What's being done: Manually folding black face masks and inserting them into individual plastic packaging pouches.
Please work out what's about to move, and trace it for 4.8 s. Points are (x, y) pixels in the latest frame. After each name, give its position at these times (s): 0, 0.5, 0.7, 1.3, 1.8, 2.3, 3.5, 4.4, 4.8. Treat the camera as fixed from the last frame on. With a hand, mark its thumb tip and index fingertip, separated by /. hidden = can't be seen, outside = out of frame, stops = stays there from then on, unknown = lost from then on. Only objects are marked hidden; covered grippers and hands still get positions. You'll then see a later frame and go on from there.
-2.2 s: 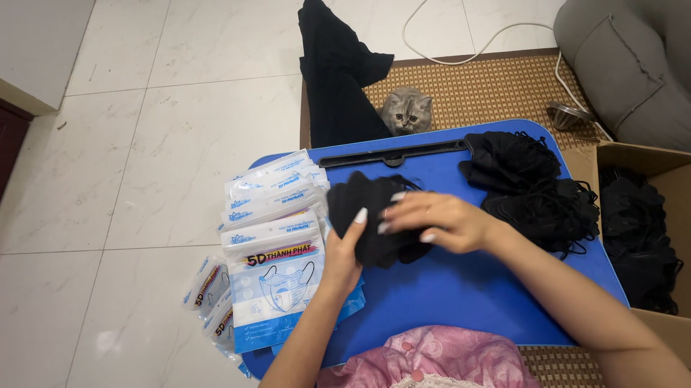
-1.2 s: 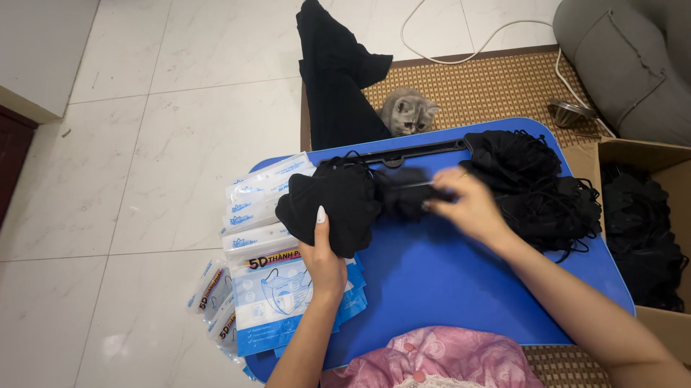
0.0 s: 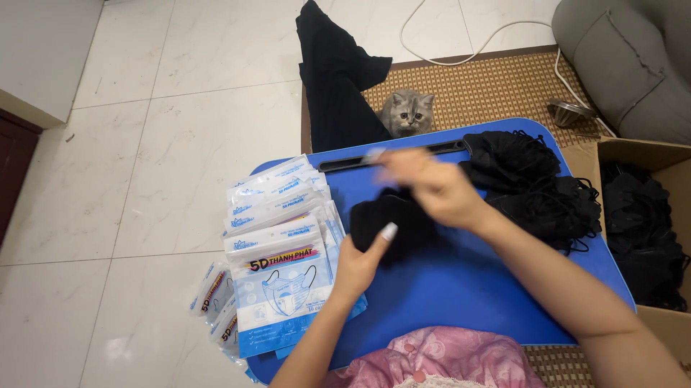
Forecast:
stack of black face masks: (389, 226) (393, 216) (387, 216) (377, 179) (379, 176) (388, 173) stops
left hand: (393, 238)/(389, 224) (405, 245)/(390, 203) (404, 235)/(390, 203) (379, 185)/(374, 172) (371, 185)/(381, 177) (377, 177)/(384, 172) (370, 178)/(388, 180) (377, 181)/(387, 180) (376, 186)/(384, 182)
right hand: (412, 182)/(384, 182) (369, 245)/(384, 177) (365, 233)/(368, 193) (380, 196)/(379, 164) (388, 190)/(393, 154) (409, 182)/(393, 168) (388, 202)/(396, 156) (390, 201)/(395, 162) (389, 204)/(396, 162)

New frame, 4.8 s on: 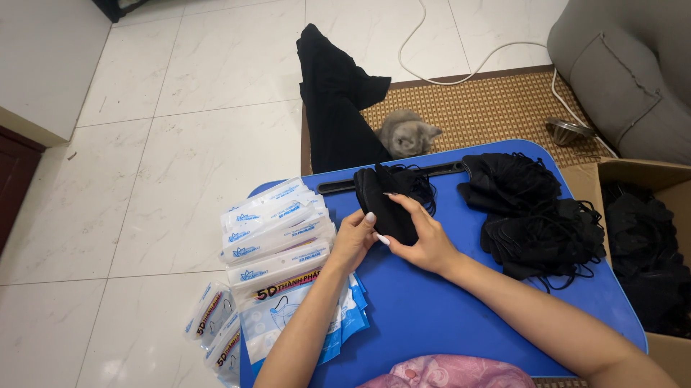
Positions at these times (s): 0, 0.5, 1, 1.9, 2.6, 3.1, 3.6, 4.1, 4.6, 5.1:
right hand: (384, 238)/(391, 196) (389, 230)/(392, 193) (385, 236)/(389, 195) (403, 213)/(398, 186) (400, 221)/(386, 204) (409, 218)/(395, 198) (385, 230)/(391, 190) (403, 220)/(386, 201) (398, 221)/(385, 201) (392, 223)/(386, 201)

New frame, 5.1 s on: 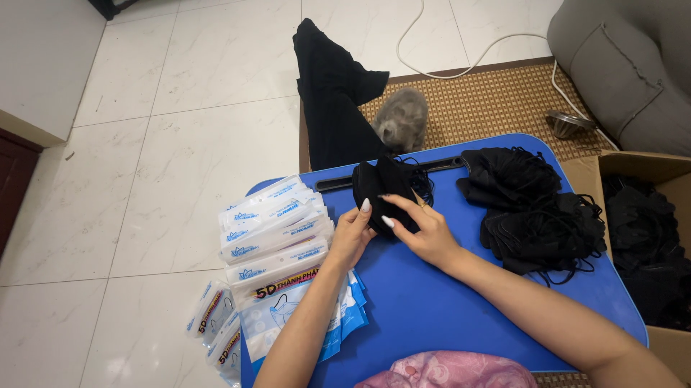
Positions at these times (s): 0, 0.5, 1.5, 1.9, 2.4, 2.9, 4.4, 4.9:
stack of black face masks: (384, 194) (384, 194) (385, 195) (386, 196) (385, 195) (376, 199) (372, 212) (371, 209)
small bunch of black masks: hidden hidden hidden hidden hidden (406, 183) (418, 260) (418, 260)
left hand: (367, 204)/(384, 204) (363, 204)/(382, 205) (367, 203)/(384, 203) (369, 207)/(382, 206) (365, 203)/(384, 203) (372, 206)/(381, 201) (390, 216)/(381, 190) (389, 215)/(376, 190)
right hand: (391, 220)/(384, 198) (385, 229)/(390, 199) (396, 216)/(389, 198) (386, 222)/(386, 191) (398, 215)/(384, 195) (404, 210)/(397, 185) (354, 229)/(359, 189) (352, 227)/(353, 180)

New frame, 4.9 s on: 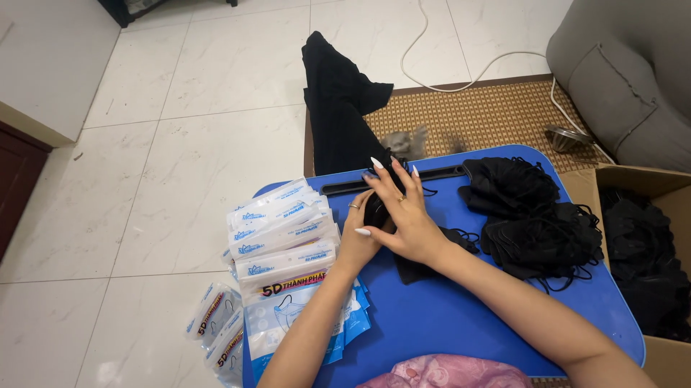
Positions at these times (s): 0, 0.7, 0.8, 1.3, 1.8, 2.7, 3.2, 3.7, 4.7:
stack of black face masks: (378, 211) (376, 212) (377, 210) (380, 210) (380, 209) (380, 195) stops
left hand: (395, 219)/(383, 194) (391, 213)/(385, 199) (392, 214)/(384, 198) (397, 216)/(385, 195) (389, 215)/(384, 197) (374, 207)/(376, 192) stops
right hand: (360, 229)/(363, 182) (366, 223)/(362, 188) (367, 222)/(363, 186) (364, 231)/(370, 185) (368, 222)/(371, 187) (385, 225)/(392, 186) (418, 208)/(413, 181) (389, 226)/(399, 185) (399, 219)/(397, 188)

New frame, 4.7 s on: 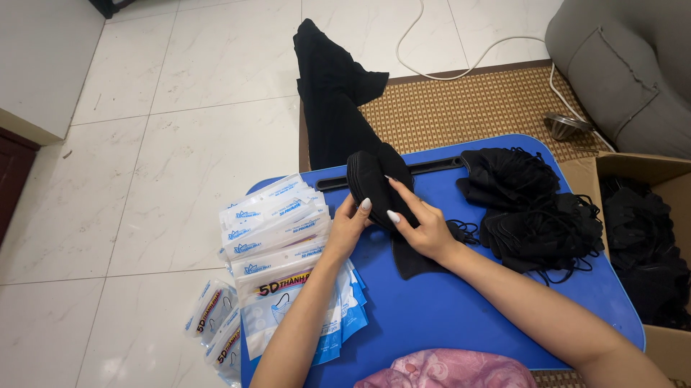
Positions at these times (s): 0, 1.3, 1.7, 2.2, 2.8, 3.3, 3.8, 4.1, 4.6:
left hand: (368, 202)/(366, 183) (378, 210)/(362, 182) (379, 212)/(362, 183) (380, 212)/(362, 183) (380, 207)/(363, 182) (367, 204)/(369, 189) stops
right hand: (394, 213)/(392, 181) (384, 222)/(385, 185) (387, 221)/(386, 186) (392, 216)/(387, 186) (397, 218)/(398, 176) (385, 215)/(391, 174) (394, 207)/(401, 168) (405, 207)/(388, 190) (386, 215)/(389, 181)

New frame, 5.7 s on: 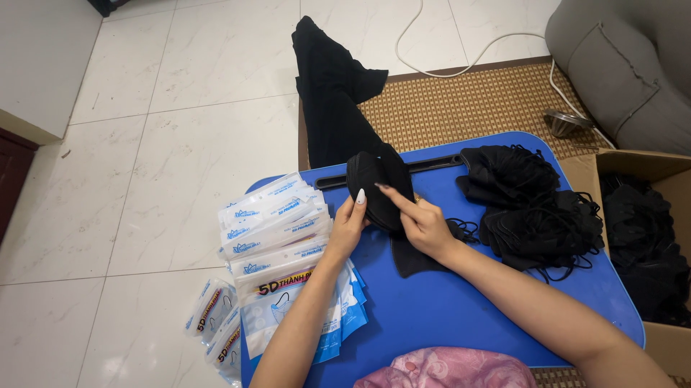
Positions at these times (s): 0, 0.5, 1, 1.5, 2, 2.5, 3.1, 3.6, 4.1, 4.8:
right hand: (403, 208)/(390, 183) (385, 220)/(386, 185) (402, 208)/(391, 184) (388, 217)/(388, 182) (387, 217)/(390, 177) (391, 214)/(389, 181) (381, 225)/(392, 175) (395, 216)/(386, 186) (393, 215)/(390, 178) (384, 224)/(378, 186)

